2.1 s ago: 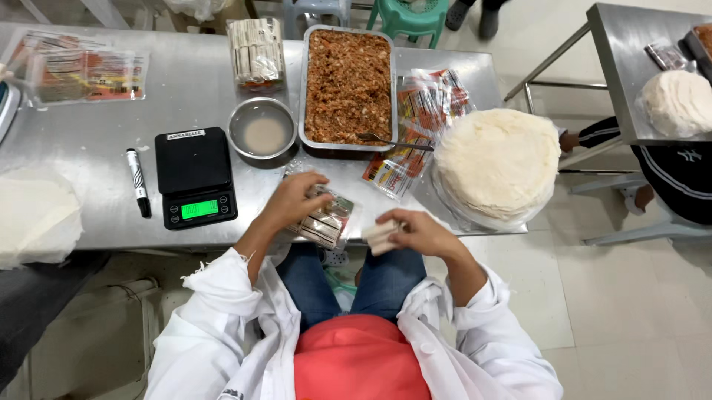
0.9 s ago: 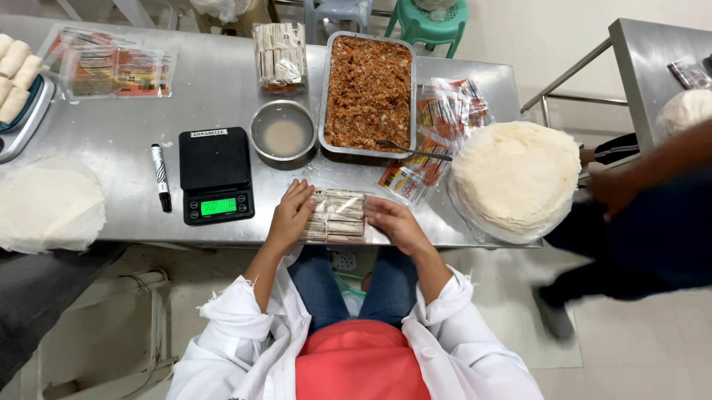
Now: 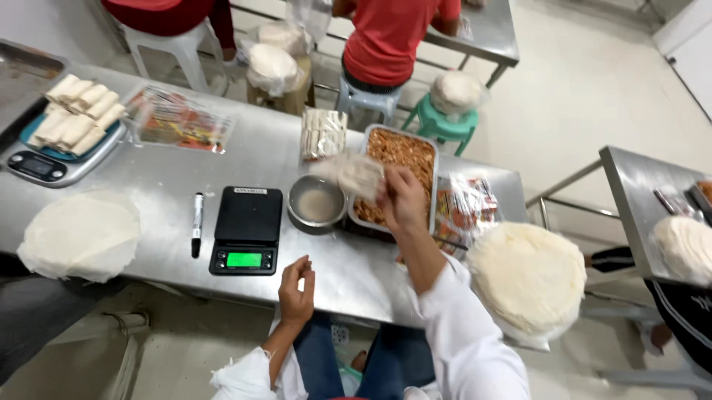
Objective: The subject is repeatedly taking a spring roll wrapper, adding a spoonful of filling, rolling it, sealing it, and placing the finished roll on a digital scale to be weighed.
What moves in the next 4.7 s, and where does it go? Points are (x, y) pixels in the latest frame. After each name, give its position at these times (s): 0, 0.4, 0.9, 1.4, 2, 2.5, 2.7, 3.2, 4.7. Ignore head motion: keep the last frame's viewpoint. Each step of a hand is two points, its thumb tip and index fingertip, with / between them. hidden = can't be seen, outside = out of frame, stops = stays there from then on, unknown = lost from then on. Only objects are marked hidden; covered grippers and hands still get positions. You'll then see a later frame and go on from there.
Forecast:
clear bag of spring rolls: (350, 174) (326, 126) stops
spring roll wrapper / spring roll: hidden hidden hidden (536, 274) (360, 297) (362, 273) stops
metal spoon: (443, 240) (443, 240) (443, 240) (443, 240) (443, 240) (443, 240) (443, 240) (432, 227) (428, 227)
left hand: (309, 271)/(306, 257) (314, 270)/(308, 257) (361, 276)/(337, 247) (371, 286)/(376, 279) (339, 244)/(352, 267) (345, 257)/(332, 235) (354, 287)/(359, 278) (406, 296)/(381, 248) (355, 310)/(357, 304)
right hand: (389, 168)/(389, 173) (316, 169)/(314, 162) (357, 369)/(352, 347) (476, 271)/(490, 256) (360, 335)/(354, 322) (382, 267)/(388, 252) (355, 301)/(362, 263) (442, 238)/(445, 237) (435, 235)/(432, 229)

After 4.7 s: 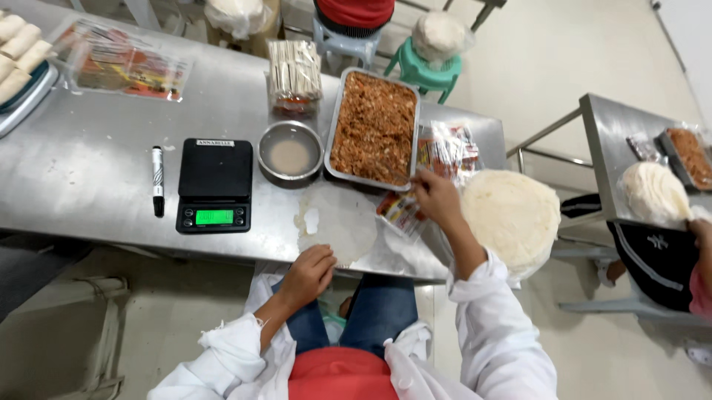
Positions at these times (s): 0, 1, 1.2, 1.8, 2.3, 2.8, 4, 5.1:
left hand: (334, 266)/(336, 260) (343, 222)/(344, 204) (337, 236)/(333, 229) (312, 223)/(306, 222) (338, 235)/(336, 214) (330, 249)/(335, 243) (336, 247)/(338, 236) (331, 234)/(327, 233)
right hand: (415, 188)/(411, 182) (410, 191)/(405, 182) (338, 241)/(338, 228) (341, 232)/(335, 223) (346, 235)/(337, 232) (338, 209)/(331, 199) (347, 247)/(338, 241) (339, 238)/(334, 220)

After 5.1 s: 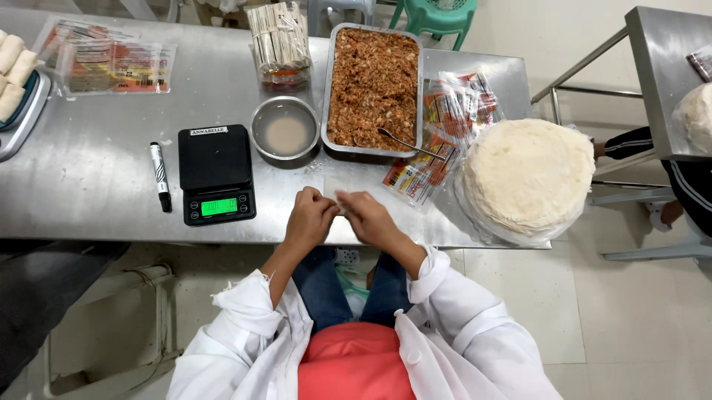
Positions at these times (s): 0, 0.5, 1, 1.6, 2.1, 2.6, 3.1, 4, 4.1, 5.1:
spring roll wrapper / spring roll: (337, 202) (335, 195) (324, 199) (322, 215) (327, 205) (322, 201) (230, 150) (206, 150) stops
spring roll wrapper / spring roll: hidden hidden hidden hidden hidden hidden (533, 170) (530, 152) (473, 160) (339, 210)
left hand: (335, 207)/(331, 206) (336, 201)/(331, 195) (324, 209)/(327, 198) (312, 222)/(317, 212) (342, 231)/(327, 191) (321, 207)/(321, 194) (232, 159)/(218, 156) (334, 198)/(335, 195) (334, 192)/(336, 193) (329, 211)/(331, 207)
right hand: (342, 211)/(334, 193) (341, 204)/(333, 182) (331, 212)/(319, 194) (332, 184)/(322, 179) (348, 189)/(337, 186) (330, 209)/(325, 185) (452, 187)/(466, 165) (516, 185)/(522, 173) (464, 197)/(483, 171) (332, 211)/(344, 175)

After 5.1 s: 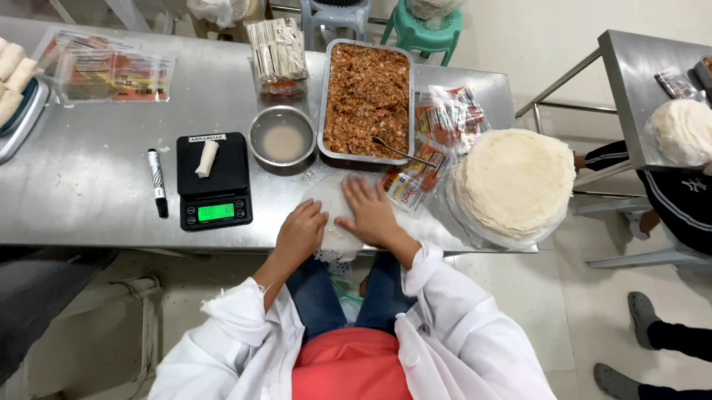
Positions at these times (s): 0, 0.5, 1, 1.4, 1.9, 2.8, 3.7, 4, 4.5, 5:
spring roll wrapper / spring roll: (337, 217) (335, 217) (335, 217) (335, 217) (339, 212) (339, 215) (352, 214) (337, 210) (340, 215) (333, 211)
metal spoon: (404, 153) (403, 143) (381, 149) (388, 151) (384, 198) (391, 160) stops
left hand: (327, 218)/(329, 215) (373, 222)/(349, 179) (338, 253)/(348, 233) (342, 253)/(347, 237) (339, 226)/(336, 224) (333, 227)/(329, 219) (332, 222)/(339, 213) (336, 236)/(340, 223) (334, 230)/(336, 222) (332, 227)/(329, 214)
right hand: (331, 218)/(342, 184) (415, 154)/(416, 146) (385, 157)/(383, 155) (396, 157)/(392, 158) (396, 216)/(389, 209) (346, 229)/(342, 219) (367, 224)/(367, 219) (344, 233)/(342, 233) (354, 199)/(343, 170) (341, 219)/(331, 191)

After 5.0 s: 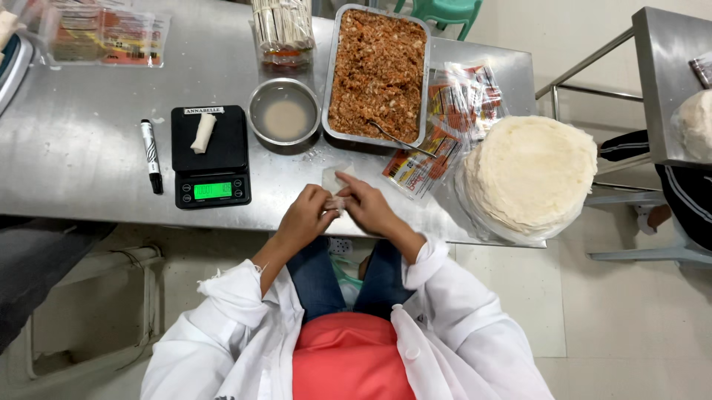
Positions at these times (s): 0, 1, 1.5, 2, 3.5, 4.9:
spring roll wrapper / spring roll: (336, 196) (336, 180) (314, 208) (319, 212) (181, 118) (179, 126)
thin stack of round wrappers: hidden hidden hidden hidden (531, 183) (555, 153)
left hand: (334, 212)/(331, 198) (333, 184)/(333, 183) (315, 206)/(316, 197) (310, 217)/(313, 207) (184, 127)/(171, 133) (455, 253)/(465, 213)
right hand: (344, 204)/(335, 174) (342, 187)/(332, 163) (305, 189)/(303, 145) (336, 211)/(316, 201) (328, 206)/(335, 175) (537, 157)/(533, 168)

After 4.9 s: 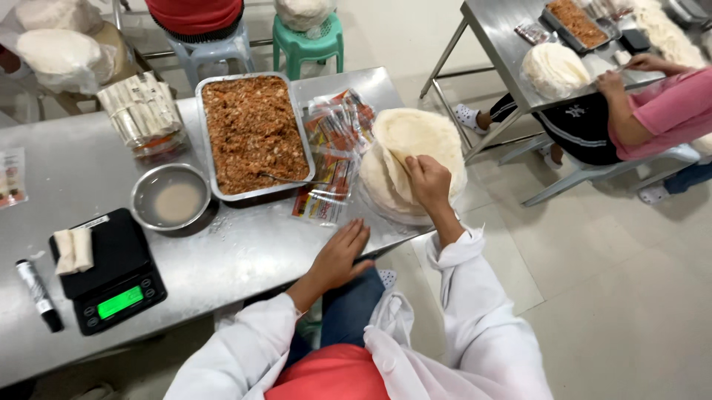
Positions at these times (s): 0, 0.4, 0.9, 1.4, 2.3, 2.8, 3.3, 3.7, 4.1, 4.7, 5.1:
thin stack of round wrappers: (414, 150) (443, 151) (593, 164) (310, 276) (257, 280) (262, 272) (265, 273) (275, 263) (269, 279) (262, 278) (256, 282)
left hand: (377, 264)/(370, 226) (390, 211)/(375, 187) (422, 196)/(415, 169) (286, 266)/(291, 264) (240, 295)/(221, 289) (255, 286)/(251, 285) (254, 291)/(240, 278) (257, 281)/(256, 269) (242, 284)/(239, 270) (248, 276)/(237, 262) (249, 270)/(247, 261)
right hand: (407, 157)/(410, 166) (457, 161)/(443, 154) (593, 176)/(610, 181) (332, 240)/(330, 220) (284, 235)/(279, 222) (261, 284)/(258, 287) (273, 269)/(269, 255) (270, 258)/(272, 254) (280, 250)/(281, 253) (279, 265)/(273, 262) (282, 263)/(281, 245)

